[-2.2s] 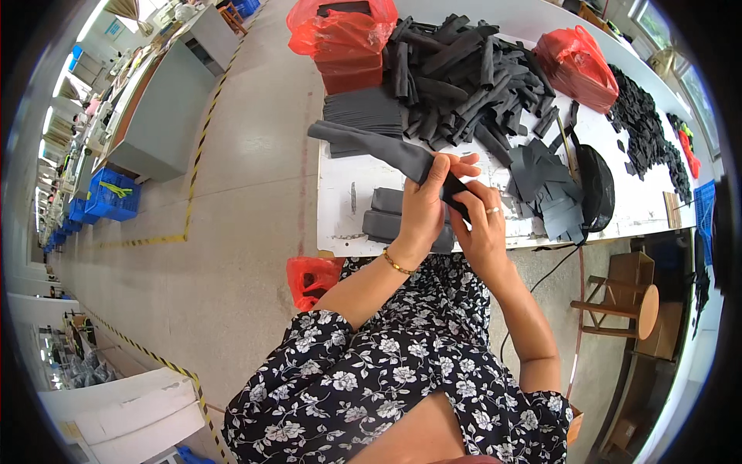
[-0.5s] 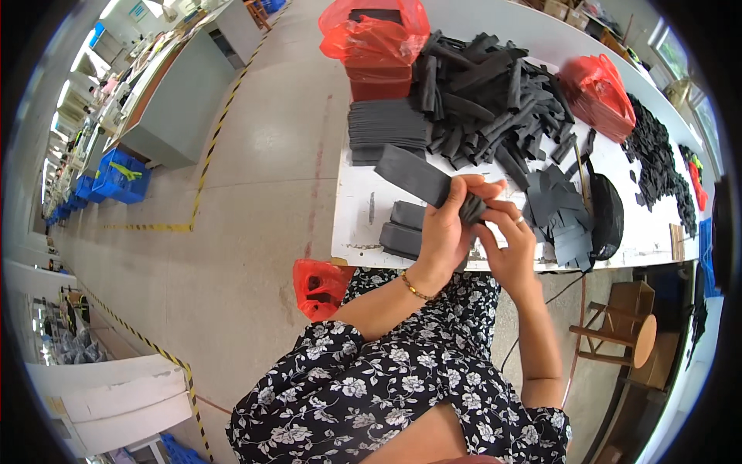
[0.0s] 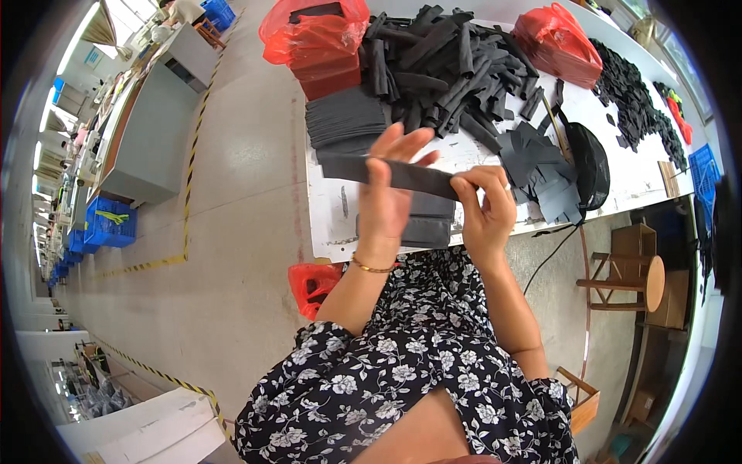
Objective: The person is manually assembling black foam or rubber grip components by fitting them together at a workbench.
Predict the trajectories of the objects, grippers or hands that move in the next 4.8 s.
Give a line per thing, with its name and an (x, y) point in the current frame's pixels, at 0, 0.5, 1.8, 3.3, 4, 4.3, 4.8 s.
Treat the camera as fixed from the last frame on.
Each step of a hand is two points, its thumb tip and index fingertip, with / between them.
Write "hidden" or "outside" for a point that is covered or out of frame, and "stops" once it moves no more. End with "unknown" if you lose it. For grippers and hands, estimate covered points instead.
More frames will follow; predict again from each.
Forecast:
dark gray fabric sleeve: (397, 175) (404, 186) (415, 203) stops
dark gray fabric sleeve: hidden hidden (373, 68) (358, 135) (365, 155) stops
flat black insert strip: hidden hidden (513, 170) (452, 182) (446, 167) (443, 167) (462, 167)
left hand: (370, 153)/(398, 140) (363, 167)/(363, 164) (370, 73)/(370, 78) (381, 139)/(376, 127) (368, 139)/(381, 142) (375, 139)/(389, 144) (380, 138)/(397, 138)
right hand: (455, 180)/(460, 178) (450, 179)/(452, 178) (512, 160)/(517, 158) (452, 197)/(450, 168) (449, 183)/(440, 157) (446, 182)/(435, 160) (462, 180)/(444, 156)

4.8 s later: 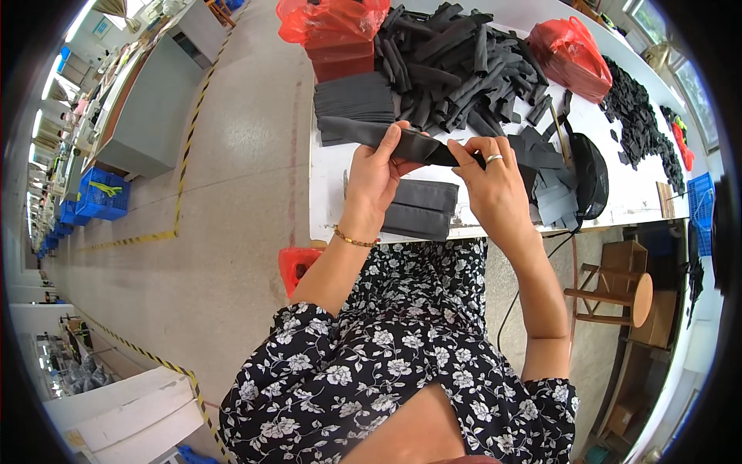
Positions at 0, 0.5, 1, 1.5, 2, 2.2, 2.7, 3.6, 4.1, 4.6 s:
dark gray fabric sleeve: (378, 136) (382, 134) (351, 128) (352, 135) (375, 143) (386, 150) (385, 163) (386, 163) (387, 163) (415, 166)
flat black insert strip: (471, 160) (474, 162) (444, 174) (441, 175) (449, 177) hidden hidden hidden hidden hidden
left hand: (390, 124)/(406, 126) (399, 124)/(414, 125) (420, 136)/(438, 129) (401, 134)/(427, 133) (392, 130)/(416, 123) (394, 131)/(421, 123) (397, 149)/(425, 144) (408, 148)/(434, 139) (390, 154)/(423, 130) (360, 146)/(368, 137)
right hand: (469, 173)/(454, 147) (474, 175)/(458, 146) (447, 190)/(456, 157) (452, 201)/(455, 185) (457, 197)/(460, 185) (466, 190)/(468, 180) (459, 197)/(457, 187) (451, 192)/(454, 181) (455, 178)/(458, 169) (475, 171)/(467, 163)

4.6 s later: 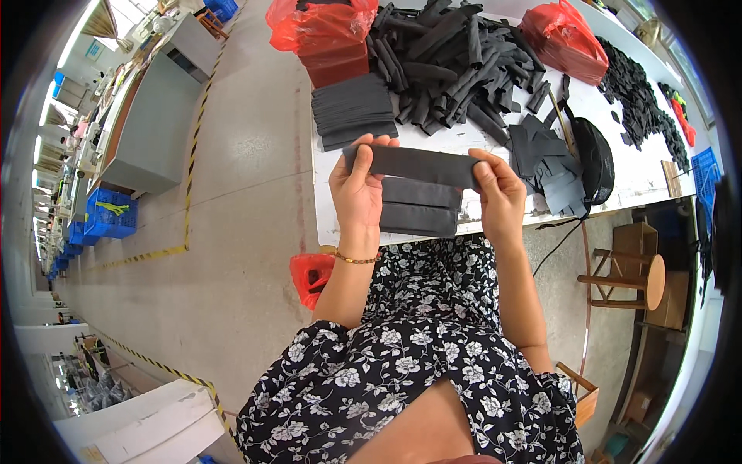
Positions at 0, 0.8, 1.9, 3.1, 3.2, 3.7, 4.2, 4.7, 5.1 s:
dark gray fabric sleeve: (417, 165) (415, 170) (421, 199) stops
dark gray fabric sleeve: (430, 72) (430, 72) (420, 73) (426, 127) (417, 129) (400, 147) (409, 142) (399, 143) (385, 147)
flat black insert strip: hidden hidden (547, 171) (460, 160) (469, 146) (458, 159) (435, 168) stops
left hand: (360, 149)/(368, 139) (365, 143)/(378, 142) (415, 65)/(413, 79) (428, 146)/(426, 131) (423, 147)/(420, 132) (419, 151)/(402, 132) (422, 155)/(410, 132) (415, 151)/(404, 125) (409, 155)/(394, 128)
right hand: (478, 165)/(470, 158) (465, 164)/(462, 166) (539, 166)/(540, 164) (457, 168)/(463, 158) (465, 167)/(475, 159) (461, 157)/(460, 146) (432, 180)/(429, 150) (435, 185)/(439, 155) (436, 182)/(439, 155)

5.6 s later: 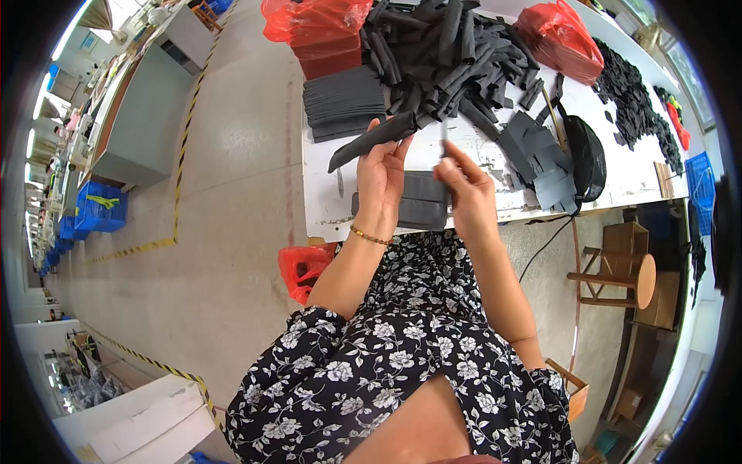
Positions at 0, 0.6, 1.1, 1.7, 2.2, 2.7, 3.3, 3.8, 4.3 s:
dark gray fabric sleeve: (373, 138) (354, 139) (374, 144) (383, 145) (385, 140) (366, 137) (345, 133) (363, 132) (376, 146)
flat black insert strip: (445, 157) (467, 160) (460, 144) (466, 154) (465, 155) (449, 152) (439, 168) (438, 165) hidden
left hand: (390, 142)/(379, 121) (360, 126)/(367, 122) (379, 133)/(391, 130) (392, 135)/(405, 130) (399, 132)/(409, 126) (409, 134)/(404, 114) (408, 129)/(424, 128) (423, 134)/(444, 132) (390, 126)/(414, 121)
right hand: (438, 164)/(438, 147) (462, 156)/(464, 143) (466, 163)/(464, 137) (479, 168)/(459, 149) (482, 169)/(468, 150) (466, 170)/(459, 141) (439, 188)/(446, 171) (443, 182)/(446, 175) (457, 177)/(458, 172)

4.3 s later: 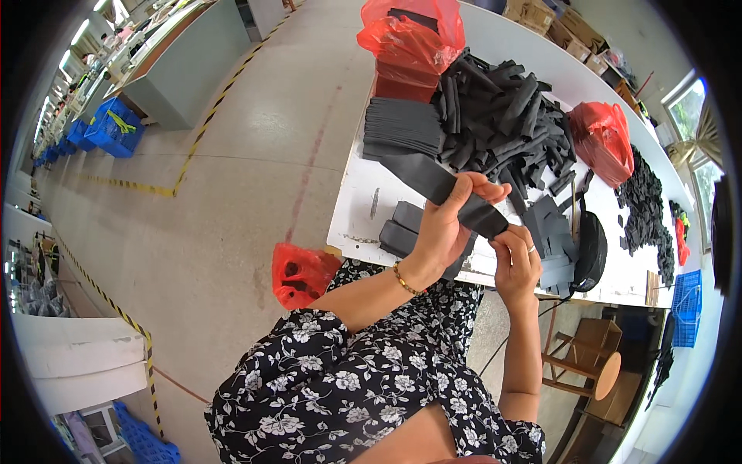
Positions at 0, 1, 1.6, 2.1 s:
dark gray fabric sleeve: (441, 188) (437, 193) (439, 189) (455, 207)
left hand: (462, 177)/(482, 180) (458, 184)/(485, 188) (429, 168)/(455, 165) (413, 172)/(428, 169)
right hand: (495, 239)/(500, 236) (480, 240)/(490, 241) (484, 222)/(485, 220) (500, 239)/(506, 236)

